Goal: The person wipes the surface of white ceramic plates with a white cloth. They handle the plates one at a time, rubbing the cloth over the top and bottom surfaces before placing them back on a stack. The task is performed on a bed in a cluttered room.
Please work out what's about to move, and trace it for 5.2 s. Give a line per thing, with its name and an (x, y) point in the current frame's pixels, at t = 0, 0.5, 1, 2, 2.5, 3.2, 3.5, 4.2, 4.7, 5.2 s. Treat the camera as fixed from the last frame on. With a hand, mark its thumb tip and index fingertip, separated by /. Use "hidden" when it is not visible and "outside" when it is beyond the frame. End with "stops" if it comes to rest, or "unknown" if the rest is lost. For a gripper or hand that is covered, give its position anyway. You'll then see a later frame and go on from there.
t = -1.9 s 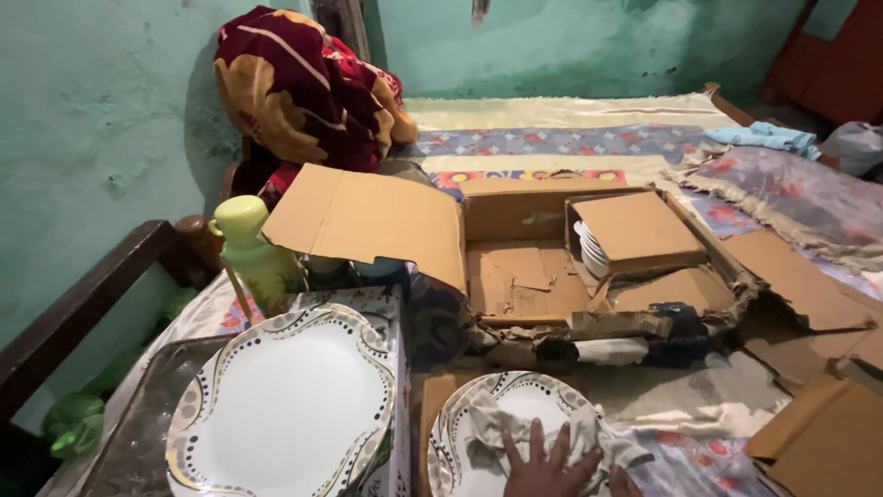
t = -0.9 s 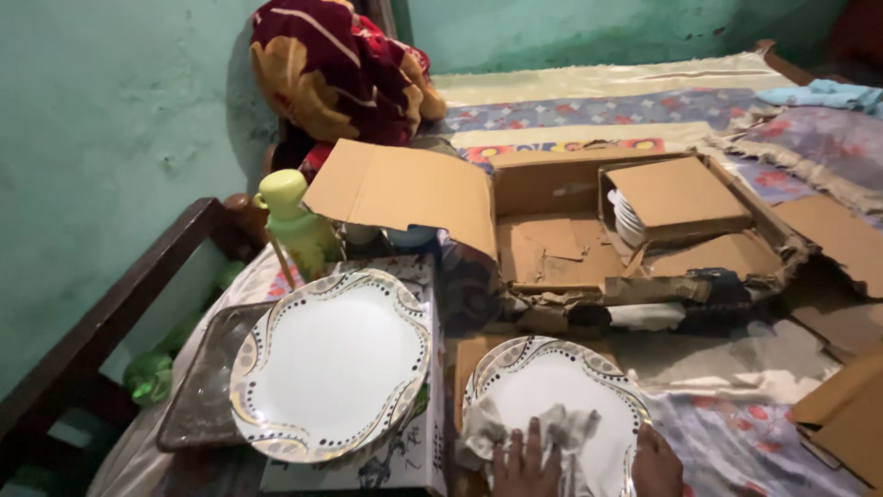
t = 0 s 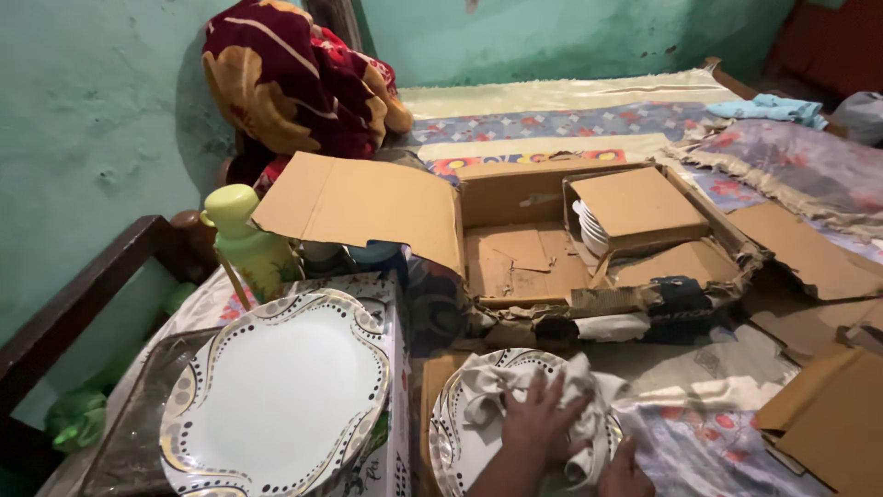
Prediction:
white wiping cloth: (541, 398) (472, 417) (488, 479) (524, 447) (527, 397) (472, 478) (513, 478) (528, 399) (478, 462) outside
left hand: (593, 445)/(590, 390) (517, 438)/(478, 395) (536, 488)/(522, 476) outside/(598, 461) (571, 430)/(546, 369) outside/(487, 474) outside/(572, 480) (551, 417)/(533, 367) (508, 484)/(471, 440) outside
right hand: (628, 432)/(616, 454) (624, 431)/(616, 451) (619, 429)/(610, 447) (624, 441)/(602, 462) (617, 440)/(609, 454) (619, 444)/(611, 457) (615, 437)/(609, 451) (614, 442)/(611, 450) (621, 446)/(611, 461) (621, 432)/(614, 454)

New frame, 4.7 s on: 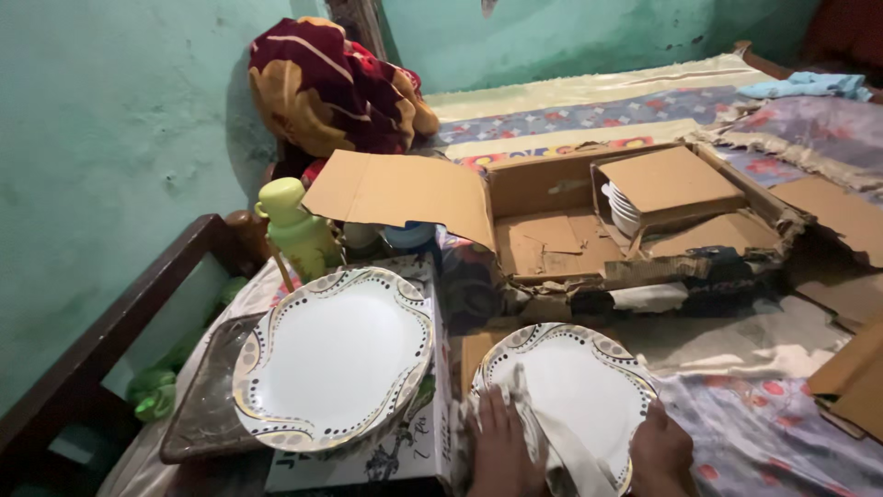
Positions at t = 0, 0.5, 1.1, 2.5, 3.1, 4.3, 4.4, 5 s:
white wiping cloth: (513, 421) (542, 454) (565, 378) (576, 319) (574, 305) (537, 399) (551, 404) (595, 309)
white plate with patterned rim: (566, 406) (564, 405) (585, 381) (611, 347) (580, 346) (586, 366) (578, 366) (603, 369)
left hand: (544, 440)/(506, 402) (590, 478)/(586, 462) (549, 392)/(558, 364) (566, 302)/(564, 294) (581, 331)/(587, 294) (558, 424)/(544, 404) (564, 429)/(548, 405) (602, 350)/(591, 316)
right hand: (657, 403)/(648, 422) (657, 391)/(650, 416) (631, 417)/(626, 398) (615, 368)/(620, 332) (605, 351)/(595, 328) (609, 329)/(593, 324) (598, 315)/(577, 314) (632, 318)/(587, 345)

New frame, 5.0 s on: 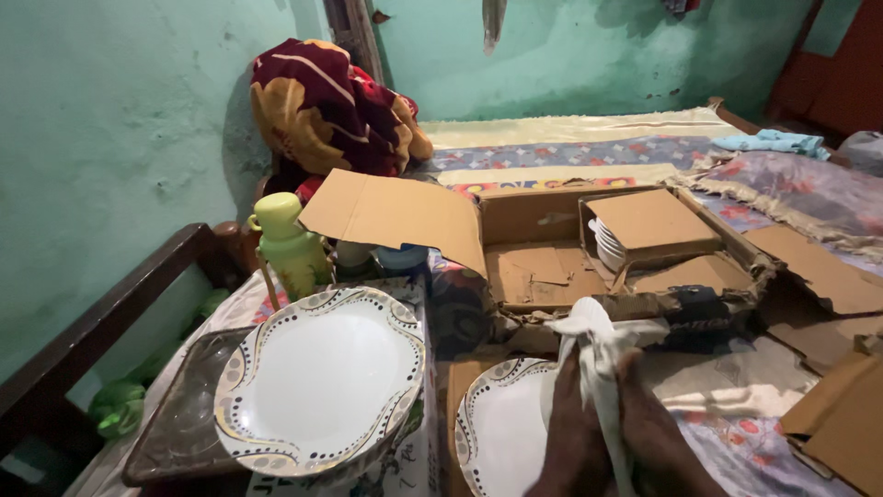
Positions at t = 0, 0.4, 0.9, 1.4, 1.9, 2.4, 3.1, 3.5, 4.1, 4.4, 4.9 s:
white wiping cloth: (596, 342) (602, 331) (552, 345) (618, 360) (594, 286) (566, 375) (587, 269) (549, 361) outside stops
white plate with patterned rim: (602, 403) (616, 398) (613, 379) (618, 331) (609, 370) (613, 344) (612, 373) (613, 367) (604, 343) (621, 365) (627, 346)
left hand: (603, 384)/(591, 349) (598, 336)/(587, 313) (549, 344)/(530, 351) (637, 394)/(618, 351) (573, 297)/(573, 289) (586, 415)/(557, 385) (584, 278)/(565, 284) (546, 365)/(544, 372) (560, 378)/(512, 299) (550, 392)/(556, 321) (557, 389)/(582, 359)
right hand: (632, 354)/(585, 378) (630, 408)/(625, 386) (673, 390)/(656, 382) (681, 341)/(645, 351) (677, 375)/(655, 398) (655, 360)/(629, 357) (647, 386)/(631, 385) (658, 388)/(657, 374) (618, 413)/(602, 358) (611, 451)/(578, 389) (620, 449)/(585, 385)

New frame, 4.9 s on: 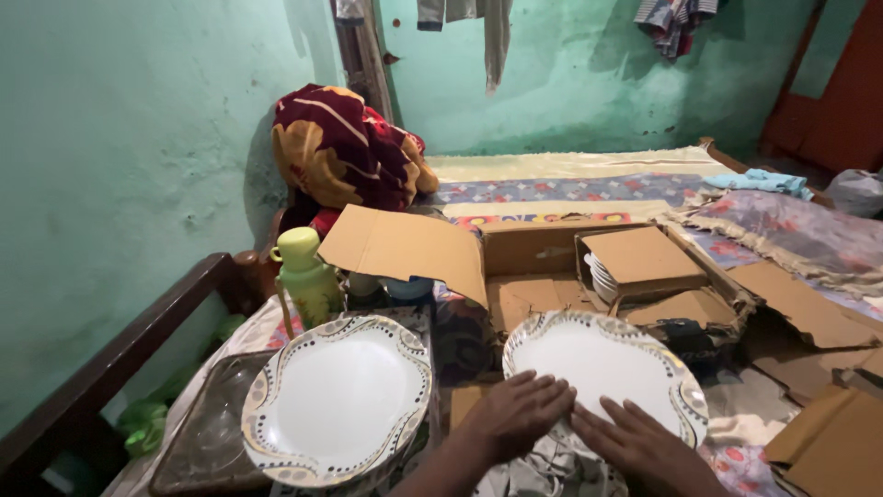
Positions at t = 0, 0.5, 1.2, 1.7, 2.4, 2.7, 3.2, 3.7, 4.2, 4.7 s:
white wiping cloth: (552, 469) (552, 469) (552, 469) (552, 469) (552, 469) (552, 469) (552, 469) (552, 469) (552, 469) (560, 442)
white plate with patterned rim: (604, 380) (495, 346) (357, 375) (349, 389) (345, 394) (347, 395) (345, 397) (335, 403) stops
left hand: (545, 417)/(567, 391) (439, 415)/(460, 382) (294, 454)/(313, 418) (287, 477)/(309, 432) outside/(313, 440) outside/(314, 437) outside/(316, 434) (419, 445)/(413, 388) (558, 445)/(548, 395) (575, 487)/(566, 434)
right hand: (602, 473)/(571, 414) (526, 436)/(476, 389) (381, 447)/(321, 422) (384, 453)/(313, 439) outside/(323, 445) outside/(326, 438) outside/(331, 435) (436, 438)/(429, 383) (570, 440)/(573, 389) (579, 485)/(576, 435)

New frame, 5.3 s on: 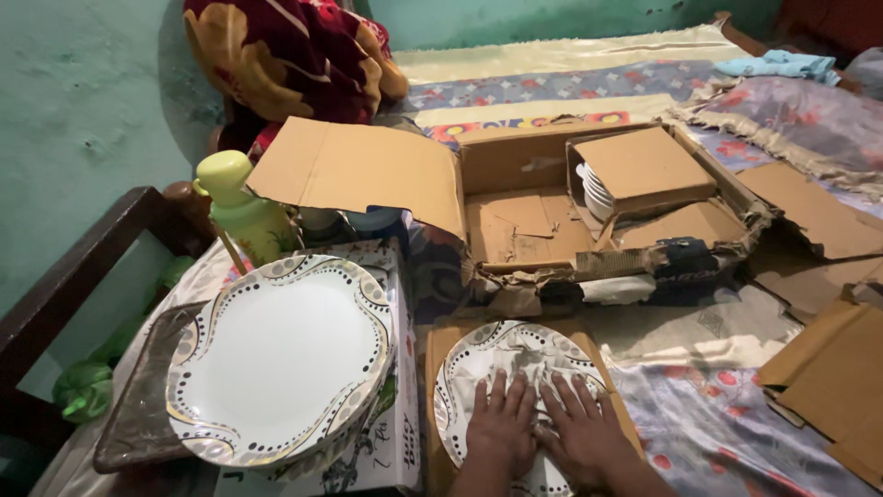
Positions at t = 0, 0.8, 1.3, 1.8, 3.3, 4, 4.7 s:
white wiping cloth: (528, 387) (511, 391) (506, 384) (504, 393) (508, 426) (531, 391) (494, 438)
left hand: (536, 429)/(530, 384) (531, 430)/(524, 387) (532, 426)/(524, 385) (531, 436)/(523, 388) (538, 455)/(519, 396) (585, 422)/(584, 374) (531, 420)/(510, 373)
right hand: (539, 433)/(547, 386) (536, 437)/(543, 391) (533, 434)/(539, 388) (533, 432)/(537, 388) (591, 376)/(592, 391) (605, 380)/(595, 394) (613, 387)/(601, 403)

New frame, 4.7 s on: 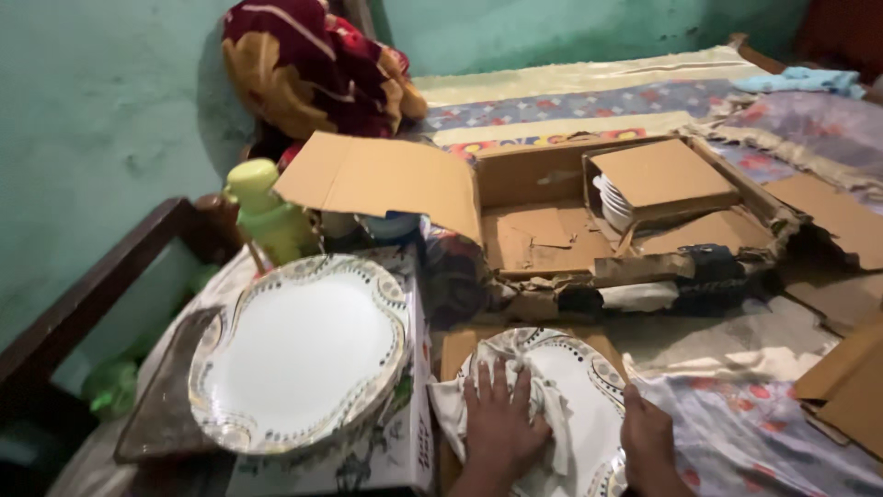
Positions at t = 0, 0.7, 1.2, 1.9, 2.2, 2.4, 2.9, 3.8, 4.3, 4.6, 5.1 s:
white wiping cloth: (504, 407) (525, 451) (548, 397) (483, 415) (505, 451) (521, 439) (552, 380) (533, 442) (560, 380) (519, 375) (538, 443)
left hand: (543, 414)/(522, 367) outside/(579, 457) (605, 447)/(620, 402) (513, 446)/(498, 394) outside/(539, 443) (590, 476)/(584, 427) (592, 407)/(595, 355) (588, 461)/(589, 435) (603, 417)/(607, 366) (544, 387)/(527, 346) (570, 443)/(556, 415)
right hand: (628, 387)/(616, 406) (629, 390)/(615, 411) (649, 387)/(616, 397) (619, 398)/(608, 409) (620, 396)/(613, 406) (626, 393)/(616, 405) (652, 386)/(624, 398) (632, 395)/(624, 402) (640, 393)/(628, 402) (628, 396)/(622, 403) (628, 390)/(620, 405)

